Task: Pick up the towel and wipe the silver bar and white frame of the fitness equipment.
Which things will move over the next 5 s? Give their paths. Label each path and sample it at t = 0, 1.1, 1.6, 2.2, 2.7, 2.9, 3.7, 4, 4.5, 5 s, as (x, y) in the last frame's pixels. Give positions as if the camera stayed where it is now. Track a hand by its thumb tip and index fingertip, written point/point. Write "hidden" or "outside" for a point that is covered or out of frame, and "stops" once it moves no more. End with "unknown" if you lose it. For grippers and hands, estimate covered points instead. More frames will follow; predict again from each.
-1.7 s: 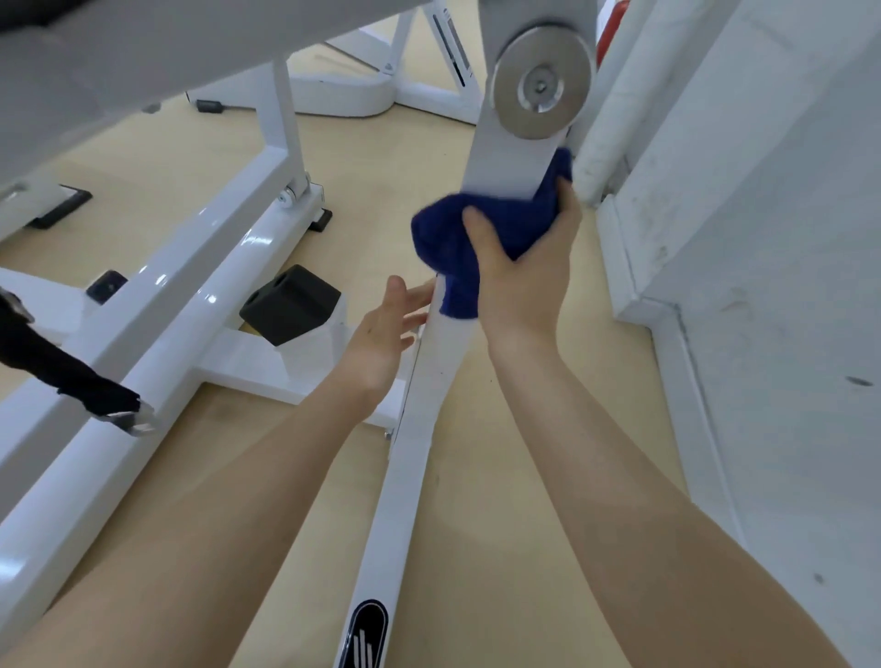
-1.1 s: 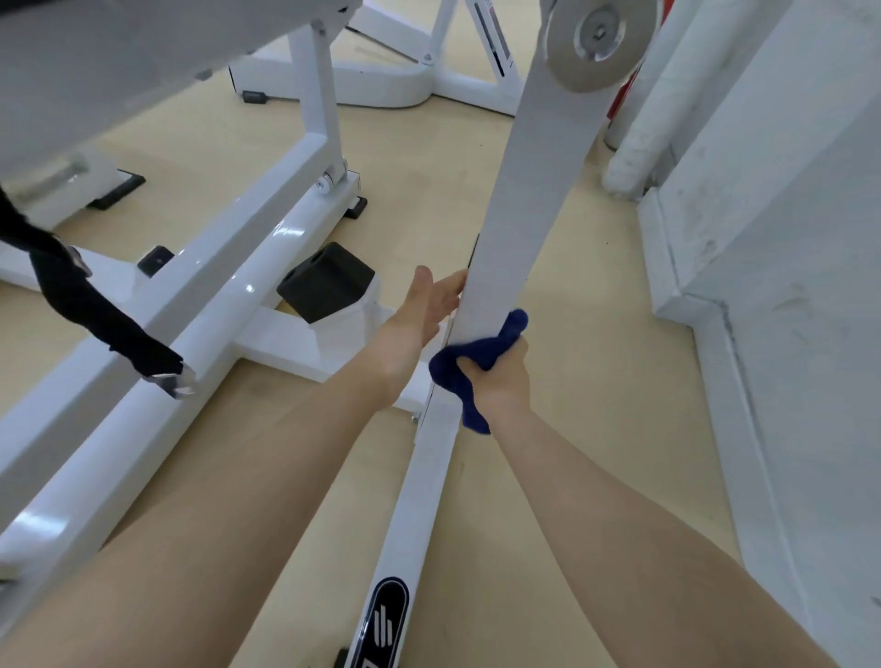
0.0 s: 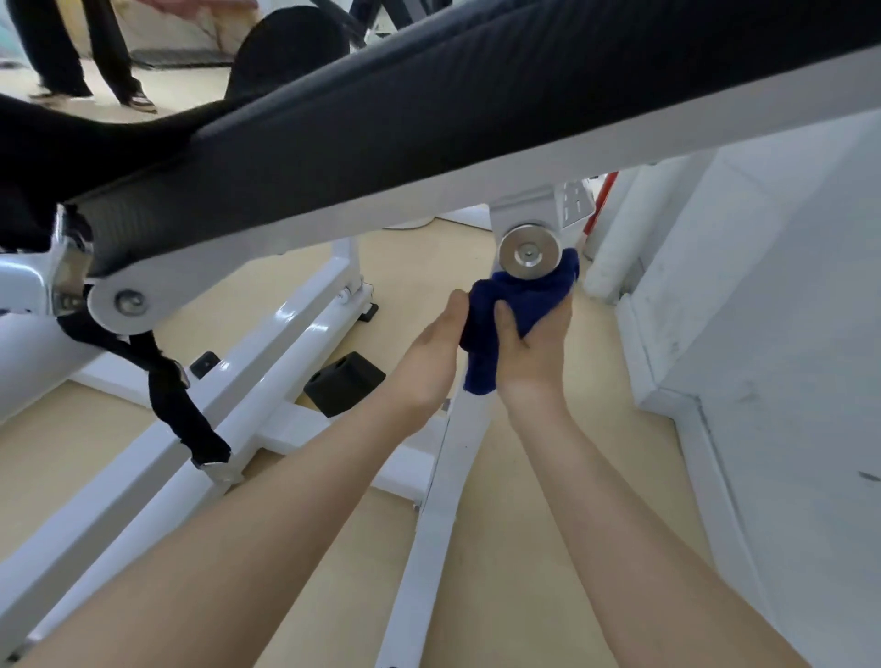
blue towel: (507, 306) (462, 307) (483, 388) (484, 413) (444, 434) (433, 402) (436, 436) (430, 446) (433, 464) (403, 432)
left hand: (466, 284)/(496, 294) (308, 313)/(367, 337) (375, 381)/(390, 393) (355, 469)/(347, 437) (342, 440)/(357, 387) (339, 441)/(356, 388) (348, 469)/(359, 442) (362, 517)/(370, 486) (421, 589)/(413, 551) (420, 585)/(413, 550)
right hand: (503, 306)/(545, 271) (457, 290)/(447, 256) (457, 405)/(440, 372) (447, 437)/(438, 411) (412, 456)/(402, 442) (404, 430)/(394, 420) (420, 463)/(410, 446) (427, 472)/(420, 466) (432, 495)/(417, 489) (391, 461)/(381, 459)

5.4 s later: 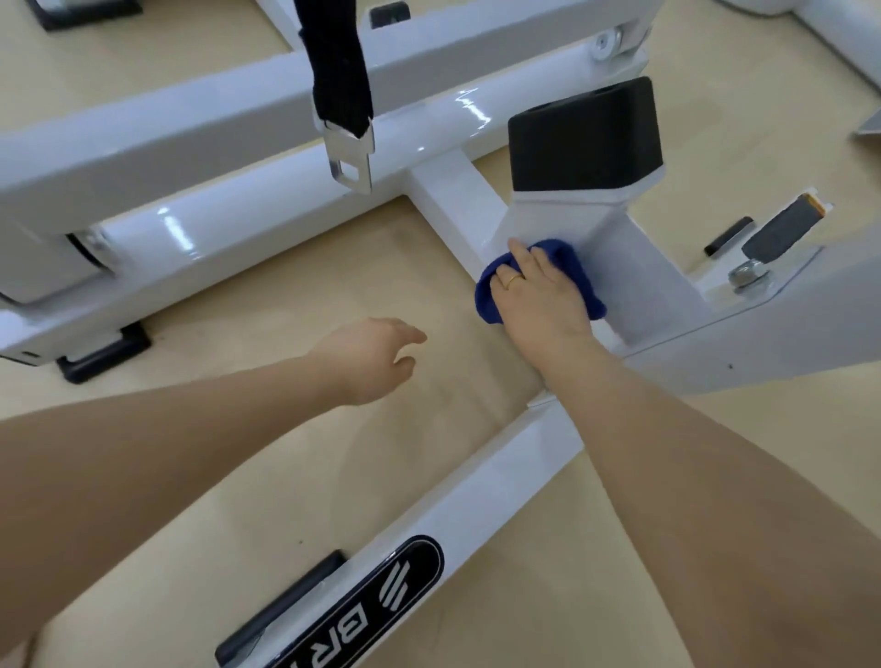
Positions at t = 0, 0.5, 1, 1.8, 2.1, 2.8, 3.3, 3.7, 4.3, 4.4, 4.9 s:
blue towel: (544, 273) (553, 227) (549, 224) (421, 191) (435, 189) (423, 195) (444, 216) (502, 310) (518, 368) (509, 344) (477, 307)
black strap with metal buckle: (339, 83) (339, 83) outside outside outside outside outside outside (343, 105) stops
left hand: (415, 351)/(428, 326) (383, 273)/(406, 207) (388, 194)/(436, 176) (333, 87)/(383, 55) (360, 82)/(404, 69) (322, 80)/(378, 40) (328, 85)/(380, 55) (365, 178)/(402, 150) (484, 480)/(497, 435) (478, 505)/(504, 439) (475, 496)/(500, 434)
right hand: (517, 291)/(504, 262) (532, 250)/(514, 225) (532, 247)/(518, 221) (438, 218)/(446, 153) (448, 222)/(468, 165) (439, 220)/(442, 173) (469, 236)/(483, 201) (490, 315)/(480, 293) (539, 360)/(514, 352) (525, 345)/(509, 339) (493, 306)/(485, 304)

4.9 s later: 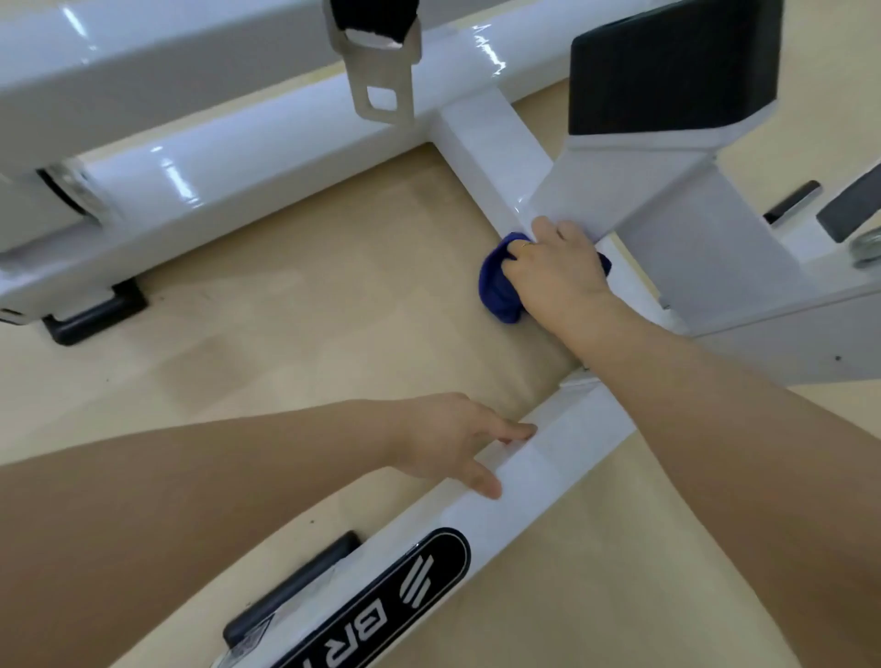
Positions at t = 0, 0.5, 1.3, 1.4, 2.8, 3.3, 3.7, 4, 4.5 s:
blue towel: (509, 275) (567, 270) (513, 286) (503, 233) (100, 303) (366, 164) (433, 197) (482, 221) (554, 354)
left hand: (506, 487)/(533, 419) (512, 492)/(538, 421) (507, 484)/(536, 415) (498, 465)/(523, 405) unknown
right hand: (529, 275)/(518, 272) (548, 301)/(595, 263) (539, 318)/(524, 272) (537, 281)/(520, 242) (108, 266)/(150, 230) (376, 154)/(379, 137) unknown

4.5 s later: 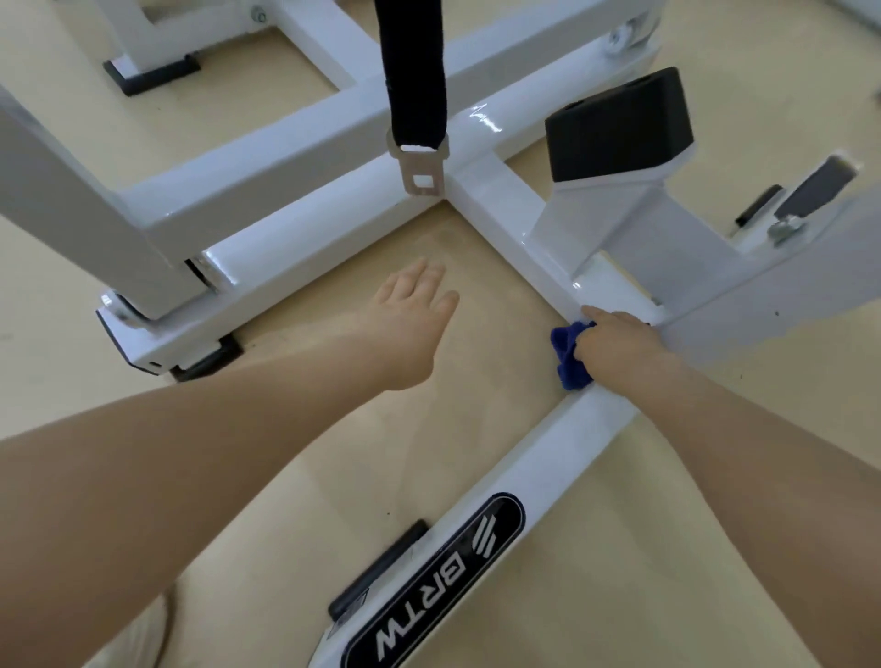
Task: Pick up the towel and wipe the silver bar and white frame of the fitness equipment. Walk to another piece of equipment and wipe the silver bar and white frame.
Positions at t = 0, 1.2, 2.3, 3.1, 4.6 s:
blue towel: (570, 353) (719, 229) hidden hidden hidden
left hand: (414, 330)/(456, 275) outside/(793, 8) unknown
right hand: (600, 369)/(586, 356) (776, 34)/(755, 17) unknown

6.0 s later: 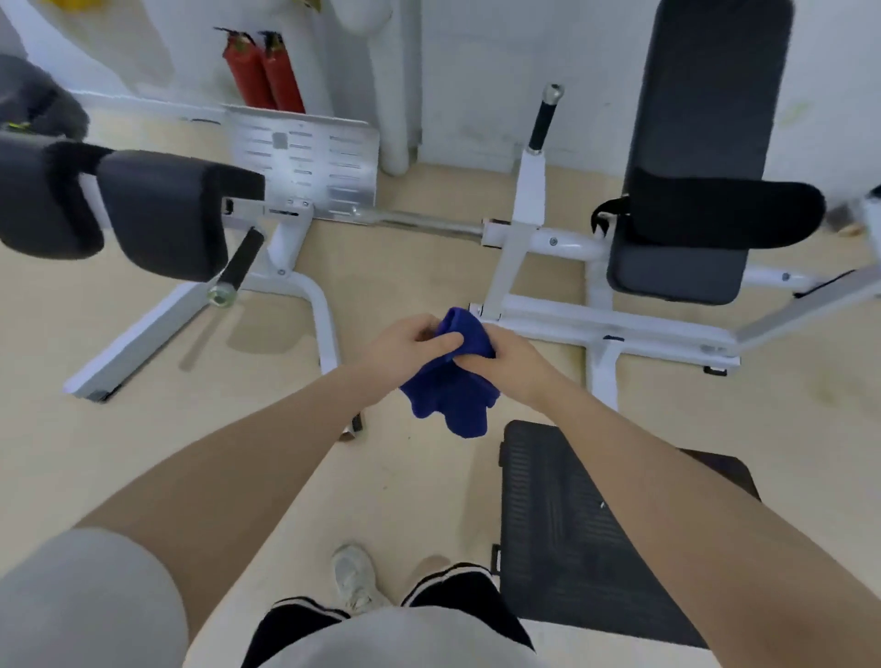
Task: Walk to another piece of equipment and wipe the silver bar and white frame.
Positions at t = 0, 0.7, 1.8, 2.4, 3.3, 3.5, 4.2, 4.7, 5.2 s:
blue towel: (452, 377) (531, 197) (368, 202) (378, 223) (414, 222) (419, 222) (372, 226) (403, 232) (424, 234)
left hand: (458, 339)/(454, 346) (498, 176)/(501, 181) (346, 201)/(350, 203) (358, 212)/(361, 209) (358, 209)/(358, 207) (359, 208)/(357, 208) (355, 211)/(357, 212) (390, 211)/(393, 202) (410, 220)/(413, 208)
right hand: (456, 355)/(453, 348) (553, 175)/(548, 172) (364, 200)/(373, 203) (381, 216)/(382, 218) (396, 207)/(398, 204) (391, 208)/(395, 197) (367, 208)/(375, 209) (403, 206)/(412, 220) (428, 211)/(433, 220)

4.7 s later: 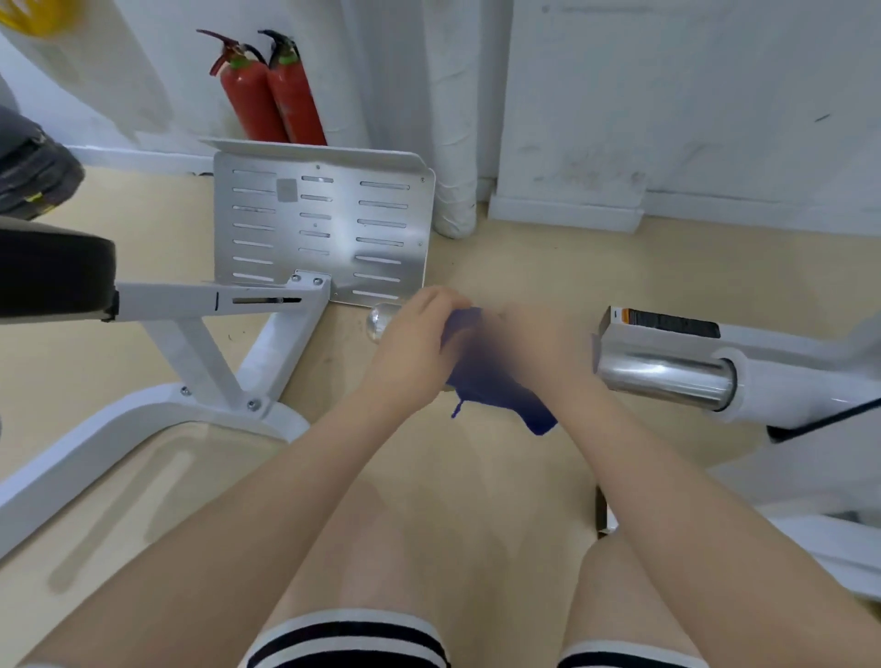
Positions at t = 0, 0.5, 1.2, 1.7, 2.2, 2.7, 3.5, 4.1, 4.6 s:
blue towel: (489, 369) (547, 379) (519, 359) (441, 344) (413, 342) (532, 371) (538, 373) (420, 336) (420, 376)
left hand: (463, 325)/(471, 301) (510, 344)/(518, 312) (387, 306)/(389, 300) (350, 297)/(377, 300) (361, 294)/(377, 326) (497, 328)/(505, 310) (498, 358)/(519, 329) (369, 317)/(390, 316) (389, 318)/(387, 296)
right hand: (493, 307)/(510, 336) (565, 324)/(566, 340) (532, 307)/(539, 341) (412, 342)/(451, 317) (393, 347)/(405, 307) (513, 333)/(549, 348) (528, 335)/(549, 348) (384, 344)/(394, 285) (431, 372)/(434, 364)

